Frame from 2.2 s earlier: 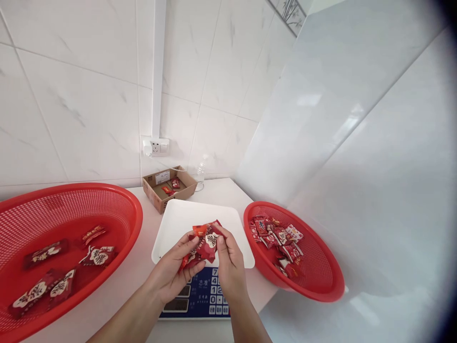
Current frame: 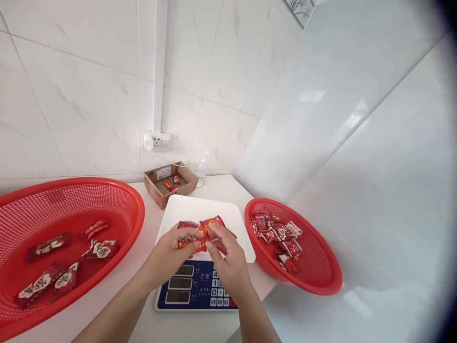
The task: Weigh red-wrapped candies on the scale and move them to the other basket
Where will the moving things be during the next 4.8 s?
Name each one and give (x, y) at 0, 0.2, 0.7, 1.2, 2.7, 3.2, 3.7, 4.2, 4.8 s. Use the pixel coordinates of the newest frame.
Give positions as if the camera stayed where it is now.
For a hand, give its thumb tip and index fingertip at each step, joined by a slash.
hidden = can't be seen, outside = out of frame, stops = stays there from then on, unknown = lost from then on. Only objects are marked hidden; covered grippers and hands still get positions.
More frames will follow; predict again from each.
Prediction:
small orange-red candy: hidden (201, 231) (200, 237) (198, 242) stops
dark red candy with white label: (187, 227) (164, 225) (162, 219) (158, 220) (172, 225) (179, 229) (187, 232) (209, 228) (205, 234)
orange-red candy with yellow lettering: (194, 244) (182, 219) (176, 213) (175, 214) (165, 235) (172, 239) (175, 242) (174, 240) (177, 233)
orange-red candy with yellow lettering: hidden hidden hidden hidden (218, 244) (217, 242) (230, 242) (230, 237) (230, 236)
left hand: (203, 238)/(205, 234) (183, 219)/(178, 208) (173, 216)/(168, 208) (173, 216)/(169, 209) (183, 229)/(181, 206) (189, 233)/(186, 212) (194, 236)/(197, 227) (191, 234)/(190, 214) (185, 233)/(182, 202)
right hand: (209, 242)/(207, 226) (216, 240)/(211, 230) (184, 252)/(181, 236) (213, 248)/(213, 229) (225, 242)/(220, 233) (224, 239)/(217, 230) (235, 232)/(233, 231) (216, 228)/(213, 229) (224, 229)/(218, 222)

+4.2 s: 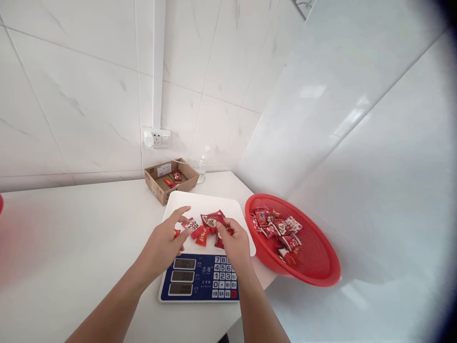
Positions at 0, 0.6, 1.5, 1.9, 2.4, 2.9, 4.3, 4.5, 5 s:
orange-red candy with yellow lettering: (176, 232) (179, 226) (215, 241) (212, 241) (212, 241) (212, 241) (212, 241) (210, 239) (194, 223)
orange-red candy with yellow lettering: (231, 231) (231, 229) (234, 251) (235, 247) (246, 241) (247, 243) (227, 245) (235, 248) (238, 240)
left hand: (193, 228)/(191, 209) (187, 227)/(183, 197) (184, 211)/(180, 196) (186, 215)/(184, 200) (179, 212)/(178, 198) (185, 216)/(185, 204) (189, 222)/(190, 211) (204, 240)/(206, 229) (189, 218)/(188, 220)
right hand: (217, 222)/(214, 224) (225, 223)/(218, 217) (225, 243)/(220, 246) (224, 238)/(222, 242) (241, 238)/(239, 226) (239, 236)/(237, 228) (220, 243)/(217, 243) (219, 243)/(217, 241) (232, 238)/(226, 227)

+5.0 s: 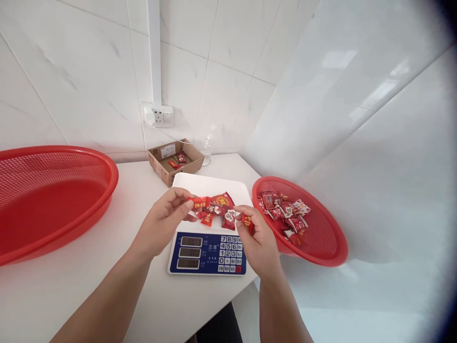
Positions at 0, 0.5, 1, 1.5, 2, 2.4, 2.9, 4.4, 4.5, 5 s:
orange-red candy with yellow lettering: (200, 204) (188, 199) (189, 200) (189, 201) (189, 201) (188, 201) (184, 199) (210, 232) (214, 230) hidden
orange-red candy with yellow lettering: (246, 221) hidden hidden hidden hidden hidden (256, 215) (224, 235) (230, 235) hidden
left hand: (195, 199)/(193, 201) (182, 190)/(182, 191) (183, 190)/(183, 191) (183, 192)/(183, 192) (183, 191)/(183, 192) (183, 192)/(182, 192) (178, 190)/(177, 186) (211, 233)/(216, 232) (213, 233)/(219, 223) (194, 208)/(193, 199)
right hand: (240, 220)/(233, 208) (223, 213)/(217, 210) (212, 216)/(206, 213) (210, 219)/(207, 215) (216, 221)/(211, 219) (208, 220)/(204, 215) (247, 214)/(259, 193) (214, 236)/(211, 233) (221, 231)/(217, 232) (288, 215)/(284, 214)

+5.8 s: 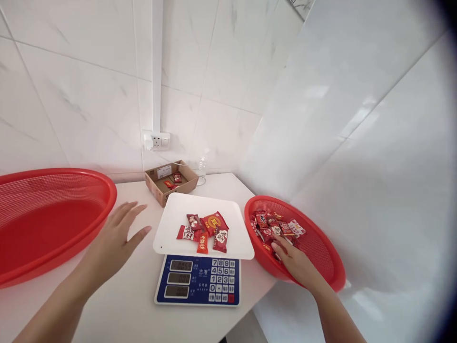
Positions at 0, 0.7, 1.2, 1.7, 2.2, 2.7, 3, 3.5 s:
small orange-red candy: (203, 243) (203, 243) (203, 243) (203, 243) (203, 243) (203, 243) (215, 238) hidden
left hand: (149, 222)/(145, 206) (126, 251)/(121, 228) (175, 267)/(182, 235) (193, 234)/(202, 222) (149, 215)/(161, 216) (194, 249)/(208, 247) (219, 246)/(223, 228) (230, 242)/(228, 229)
right hand: (276, 241)/(272, 233) (279, 253)/(274, 251) stops

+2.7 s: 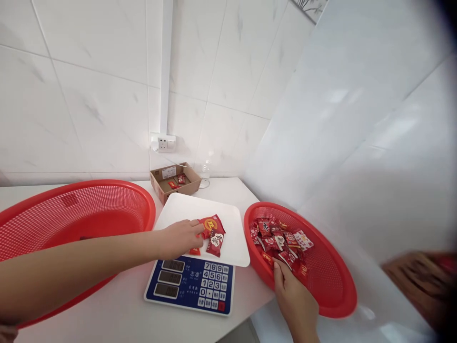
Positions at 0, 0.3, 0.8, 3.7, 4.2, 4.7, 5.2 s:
small orange-red candy: (195, 251) (208, 240) hidden hidden hidden hidden hidden
left hand: (187, 249)/(201, 248) (212, 248)/(218, 231) (225, 246)/(224, 233) unknown
right hand: (277, 264)/(273, 261) (277, 266)/(272, 261) (278, 266)/(272, 260) (291, 240)/(295, 236) (301, 233)/(302, 234) (286, 255)/(273, 230) (287, 221)/(285, 213)

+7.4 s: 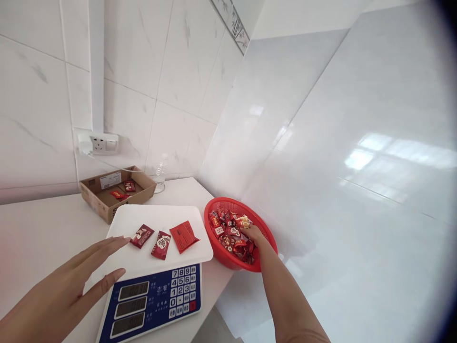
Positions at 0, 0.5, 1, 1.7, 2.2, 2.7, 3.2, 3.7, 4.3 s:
gold and red candy packet: hidden (251, 212) (195, 210) (250, 231) (257, 246) stops
dark red wrapped candy: hidden hidden (182, 218) (168, 225) stops

